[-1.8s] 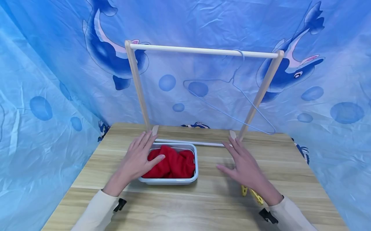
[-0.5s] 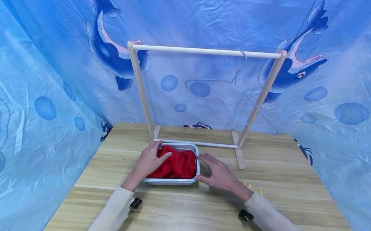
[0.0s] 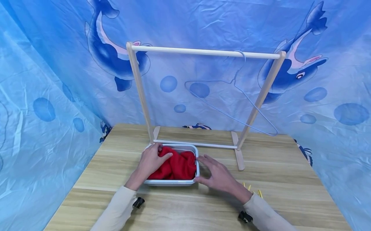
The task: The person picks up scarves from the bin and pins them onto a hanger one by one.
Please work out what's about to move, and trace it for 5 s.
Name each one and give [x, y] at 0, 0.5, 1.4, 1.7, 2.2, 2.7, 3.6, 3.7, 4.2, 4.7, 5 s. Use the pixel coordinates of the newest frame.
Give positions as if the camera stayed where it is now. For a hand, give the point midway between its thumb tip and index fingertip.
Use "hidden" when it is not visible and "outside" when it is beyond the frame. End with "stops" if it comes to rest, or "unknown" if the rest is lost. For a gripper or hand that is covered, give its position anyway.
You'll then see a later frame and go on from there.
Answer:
red scarf: [173, 165] [173, 165] [172, 164] [171, 164] [170, 162] [170, 160] [168, 155] [168, 155] [167, 152] [165, 148] [162, 146]
left hand: [163, 153] [164, 152] [165, 153] [166, 151] [165, 148] [164, 145] [161, 137] [161, 136] [160, 131] [156, 124] [153, 120]

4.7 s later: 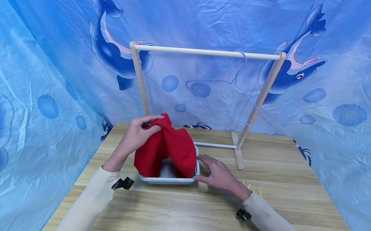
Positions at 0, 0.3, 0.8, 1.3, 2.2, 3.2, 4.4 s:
red scarf: [166, 146] [164, 143] [162, 139] [163, 137] [161, 134] [164, 132] [171, 141]
light blue wire hanger: [234, 85] [234, 85] [234, 85] [234, 85] [234, 85] [234, 84] [237, 76]
left hand: [157, 122] [155, 118] [152, 110] [150, 106] [147, 98] [151, 91] [166, 94]
right hand: [192, 168] [192, 168] [201, 162] [216, 145] [243, 98] [249, 99] [256, 90]

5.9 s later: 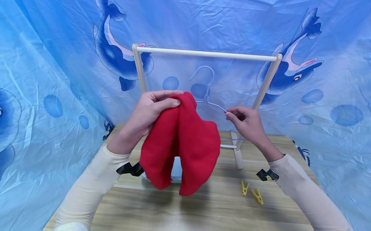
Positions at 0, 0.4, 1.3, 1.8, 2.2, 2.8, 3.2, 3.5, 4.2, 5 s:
red scarf: [181, 141] [185, 143] [187, 146] [190, 147] [191, 147] [188, 147] [186, 149] [186, 152] [187, 155] [189, 157]
light blue wire hanger: [205, 103] [203, 104] [202, 105] [200, 106] [198, 109] [193, 113] stops
left hand: [177, 95] [179, 98] [180, 109] [181, 110] [184, 109] [180, 112] [181, 114] [180, 120] [184, 135] [189, 136]
right hand: [223, 114] [221, 115] [218, 117] [218, 118] [217, 121] [214, 124] stops

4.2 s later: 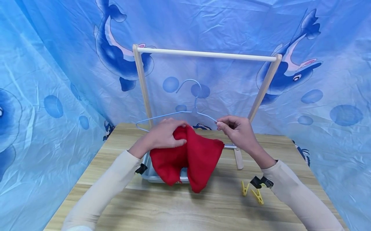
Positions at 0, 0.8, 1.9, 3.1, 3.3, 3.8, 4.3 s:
red scarf: [188, 155] [189, 157] [195, 155] [194, 153] stops
left hand: [184, 135] [189, 136] [198, 133] [154, 149] [156, 155] [160, 145] [163, 126]

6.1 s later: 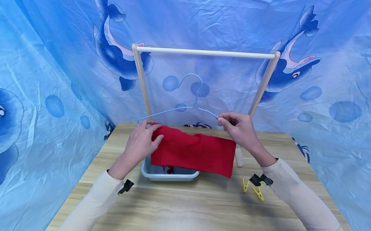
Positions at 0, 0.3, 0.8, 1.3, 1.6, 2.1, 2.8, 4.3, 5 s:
light blue wire hanger: [195, 108] [195, 108] [196, 108] [197, 106] [195, 105] [191, 103] [187, 107] [194, 104] [194, 107]
left hand: [157, 132] [173, 136] [197, 144] [195, 141] [194, 145] [203, 142] [209, 140] [157, 132] [156, 130]

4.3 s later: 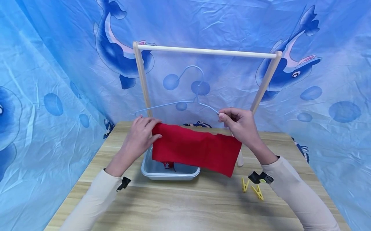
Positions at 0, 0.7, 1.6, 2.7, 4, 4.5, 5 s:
left hand: [157, 130] [156, 129] [158, 135] [154, 120] [149, 124] [148, 123] [149, 120]

